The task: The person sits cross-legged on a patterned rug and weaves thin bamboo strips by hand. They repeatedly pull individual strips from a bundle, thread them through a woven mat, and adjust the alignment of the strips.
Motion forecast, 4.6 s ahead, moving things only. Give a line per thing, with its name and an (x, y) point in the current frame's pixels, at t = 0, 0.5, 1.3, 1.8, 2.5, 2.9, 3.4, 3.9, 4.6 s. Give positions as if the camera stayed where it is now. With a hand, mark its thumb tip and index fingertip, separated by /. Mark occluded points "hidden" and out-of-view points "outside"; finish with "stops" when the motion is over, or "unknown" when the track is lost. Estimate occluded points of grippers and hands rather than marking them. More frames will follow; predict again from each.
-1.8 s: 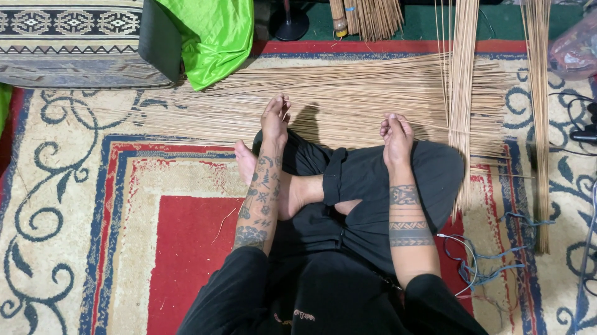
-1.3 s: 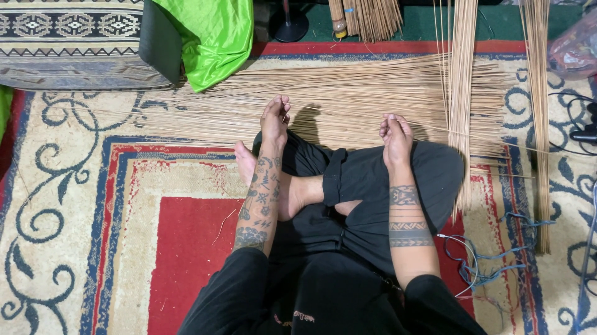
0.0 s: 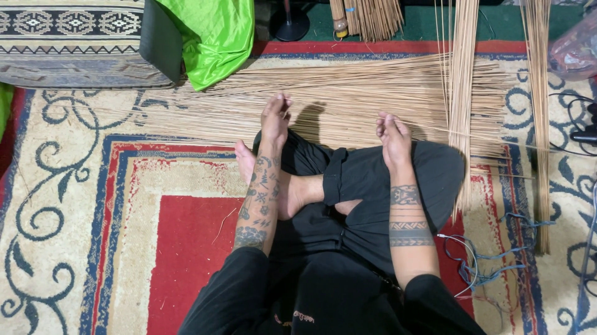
thin bamboo strip: (410, 124) (410, 124) (411, 119) (412, 124) (280, 98) (278, 96) hidden hidden hidden
left hand: (281, 93)/(284, 94) (294, 99)/(299, 98) (272, 97)/(276, 99) (243, 103)/(250, 103) (278, 92)/(287, 94) (295, 94)/(299, 95) (332, 134)/(330, 131) (349, 151)/(352, 135) (302, 108)/(306, 107)
right hand: (388, 115)/(380, 113) (385, 116)/(379, 114) (402, 114)/(395, 111) (422, 120)/(471, 133) (367, 128)/(368, 123) (370, 127)/(367, 123) (518, 112)/(538, 92) (461, 163)/(464, 154) (453, 121)/(451, 115)

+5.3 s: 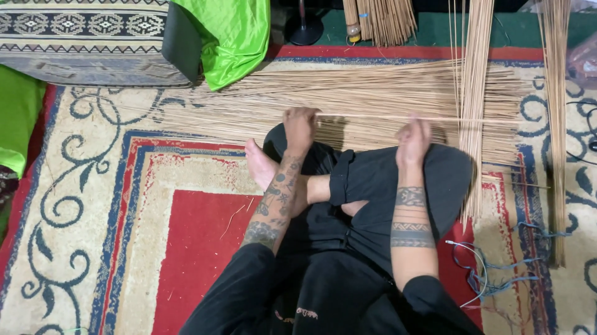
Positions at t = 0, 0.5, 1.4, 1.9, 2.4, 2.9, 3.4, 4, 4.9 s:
thin bamboo strip: (364, 116) (431, 136) (429, 137) (411, 131) (426, 136) (418, 127) (394, 125) (348, 106) (333, 111)
left hand: (317, 119)/(320, 111) (325, 125)/(324, 117) (280, 103)/(279, 99) (291, 98)/(296, 97) (291, 100)/(294, 94) (289, 98)/(295, 99) (295, 98)/(298, 101) (300, 93)/(302, 94) (315, 102)/(317, 102)
right hand: (412, 114)/(412, 114) (434, 126)/(431, 124) (424, 124)/(416, 122) (415, 123)/(408, 119) (402, 122)/(393, 118) (410, 119)/(403, 115) (405, 119)/(401, 117) (419, 118)/(412, 116) (399, 118)/(394, 117)

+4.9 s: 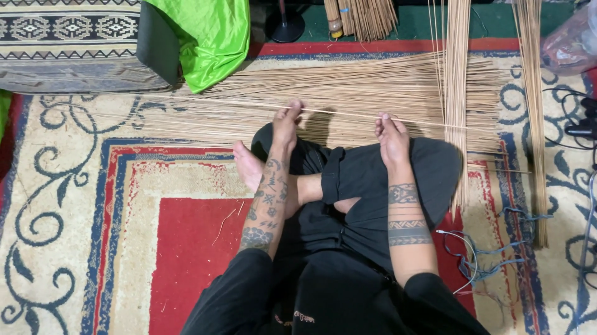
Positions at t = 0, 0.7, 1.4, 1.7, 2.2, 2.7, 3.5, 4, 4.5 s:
thin bamboo strip: (317, 111) (273, 98) (453, 124) (462, 125) (418, 131) (432, 131) (433, 130) (444, 134) (444, 74)
left hand: (299, 102)/(300, 102) (284, 100)/(289, 93) (332, 121)/(335, 112) (341, 133)/(342, 121) (283, 102)/(284, 95) (284, 103)/(285, 102) (283, 102)/(285, 103) (304, 108)/(303, 104) (326, 134)/(324, 128)
right hand: (384, 114)/(380, 114) (374, 131)/(371, 114) (373, 119)/(363, 119) (355, 129)/(352, 124) (385, 116)/(377, 114) (382, 117)/(375, 115) (380, 117)/(374, 115) (373, 120)/(368, 115) (401, 120)/(389, 106)

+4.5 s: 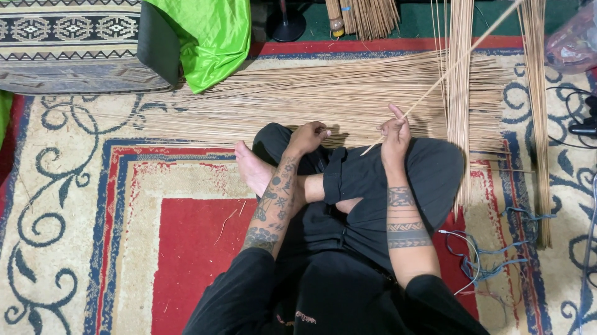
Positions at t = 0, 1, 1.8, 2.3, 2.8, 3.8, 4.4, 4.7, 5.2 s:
thin bamboo strip: (448, 73) (475, 122) hidden hidden hidden hidden hidden hidden hidden
thin bamboo strip: hidden hidden hidden hidden (249, 119) (318, 121) (382, 117) (439, 117) (459, 120)
left hand: (328, 134)/(326, 128) (345, 151)/(343, 144) (342, 145)/(339, 144) (311, 113)/(312, 112) (341, 120)/(344, 118) (352, 121)/(356, 120) (347, 125)/(352, 121) (344, 125)/(350, 122) (339, 122)/(346, 119)
right hand: (404, 120)/(392, 105) (478, 144)/(474, 132) (471, 160)/(473, 155) (455, 111)/(453, 106) (360, 122)/(359, 120) (379, 115)/(376, 113) (383, 114)/(379, 113) (375, 118)/(373, 115) (373, 121)/(369, 116)

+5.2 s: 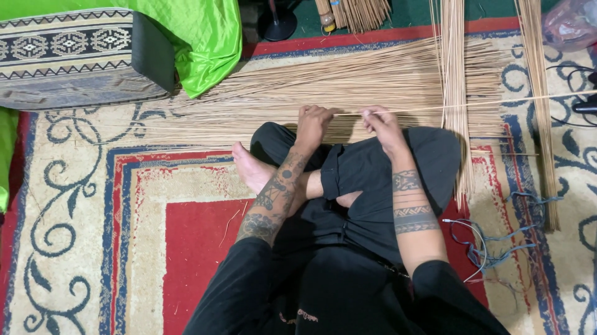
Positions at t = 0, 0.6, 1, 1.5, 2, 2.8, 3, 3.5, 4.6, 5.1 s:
thin bamboo strip: (448, 106) (438, 113) (412, 126) (403, 127) (361, 107) (373, 104) (385, 115) (390, 107) (390, 103) (456, 64)
left hand: (332, 116)/(339, 113) (309, 107)/(311, 101) (322, 109)/(300, 86) (299, 95)/(302, 88) (278, 96)/(281, 90) (270, 94)/(278, 95) (302, 95)/(306, 89) (272, 93)/(275, 95) (322, 104)/(323, 111) (336, 113)/(335, 106)
right hand: (365, 113)/(361, 109) (391, 100)/(385, 103) (374, 109)/(367, 104) (358, 118)/(350, 112) (380, 104)/(373, 101) (399, 98)/(396, 98) (366, 110)/(366, 105) (396, 99)/(390, 100) (361, 120)/(380, 90) (403, 102)/(397, 92)

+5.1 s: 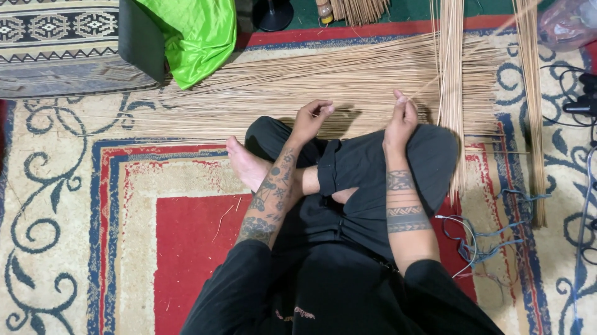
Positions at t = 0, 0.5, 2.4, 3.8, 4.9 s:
thin bamboo strip: hidden hidden hidden (335, 149) (379, 133)
left hand: (334, 108)/(333, 101) (346, 132)/(348, 124) unknown
right hand: (403, 98)/(396, 88) (392, 91)/(391, 88) (456, 205)/(457, 196) (360, 160)/(367, 147) (341, 135)/(343, 128)

